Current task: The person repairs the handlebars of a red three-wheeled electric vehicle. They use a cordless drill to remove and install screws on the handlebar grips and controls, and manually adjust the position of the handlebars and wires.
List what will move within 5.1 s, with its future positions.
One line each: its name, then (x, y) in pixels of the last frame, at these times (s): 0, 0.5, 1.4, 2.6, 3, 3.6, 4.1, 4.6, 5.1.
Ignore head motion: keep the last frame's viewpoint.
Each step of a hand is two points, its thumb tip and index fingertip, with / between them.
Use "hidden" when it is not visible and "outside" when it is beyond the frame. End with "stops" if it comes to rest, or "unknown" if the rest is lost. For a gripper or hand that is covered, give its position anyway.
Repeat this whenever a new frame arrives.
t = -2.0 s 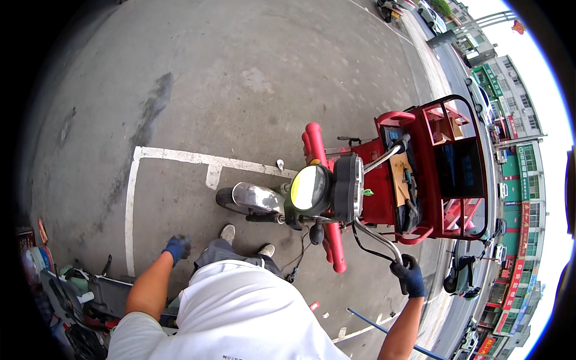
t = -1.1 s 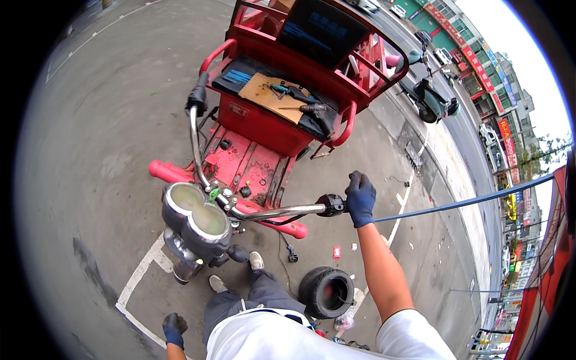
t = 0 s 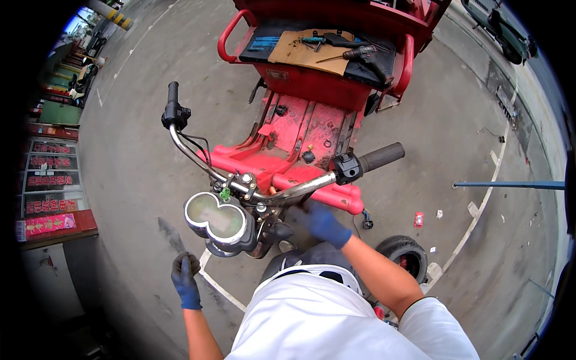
chrome tricycle handlebar with black grips: (239, 185) (241, 185) (239, 182) (239, 183) (243, 192) (246, 185) (262, 182) (245, 184) (241, 186)
left hand: (185, 258)/(188, 254) (253, 223)/(248, 204) (284, 200)/(281, 190) (286, 205)/(286, 198) (291, 203)/(289, 198) (285, 206)/(279, 189) (201, 135)/(211, 125) (195, 141)/(208, 141) (207, 186)/(216, 180)
right hand: (293, 215)/(292, 206) (268, 212)/(265, 212) (288, 205)/(283, 193) (341, 169)/(335, 173) (347, 137)/(337, 138) (301, 195)/(302, 190) (311, 186)/(314, 188) (308, 188)/(310, 191) (273, 220)/(272, 208)

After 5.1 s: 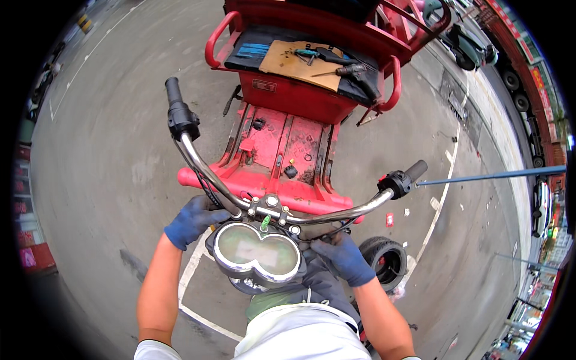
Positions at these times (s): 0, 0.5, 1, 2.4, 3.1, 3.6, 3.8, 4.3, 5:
chrome tricycle handlebar with black grips: (268, 211) (267, 212) (269, 210) (288, 216) (301, 243) (289, 247) (296, 241) (286, 224) (273, 215)
left hand: (229, 217)/(234, 208) (241, 209)/(243, 208) (204, 219)/(205, 208) (242, 204)/(246, 193) (260, 224)/(275, 214) (274, 241)/(286, 241) (265, 231)/(278, 229) (269, 226)/(281, 220) (245, 222)/(261, 217)
right hand: (315, 244)/(307, 231) (310, 236)/(306, 231) (330, 236)/(334, 219) (365, 221)/(367, 216) (381, 232)/(377, 237) (374, 229)/(372, 232) (369, 231)/(368, 231) (366, 224)/(361, 228) (358, 221)/(353, 225)

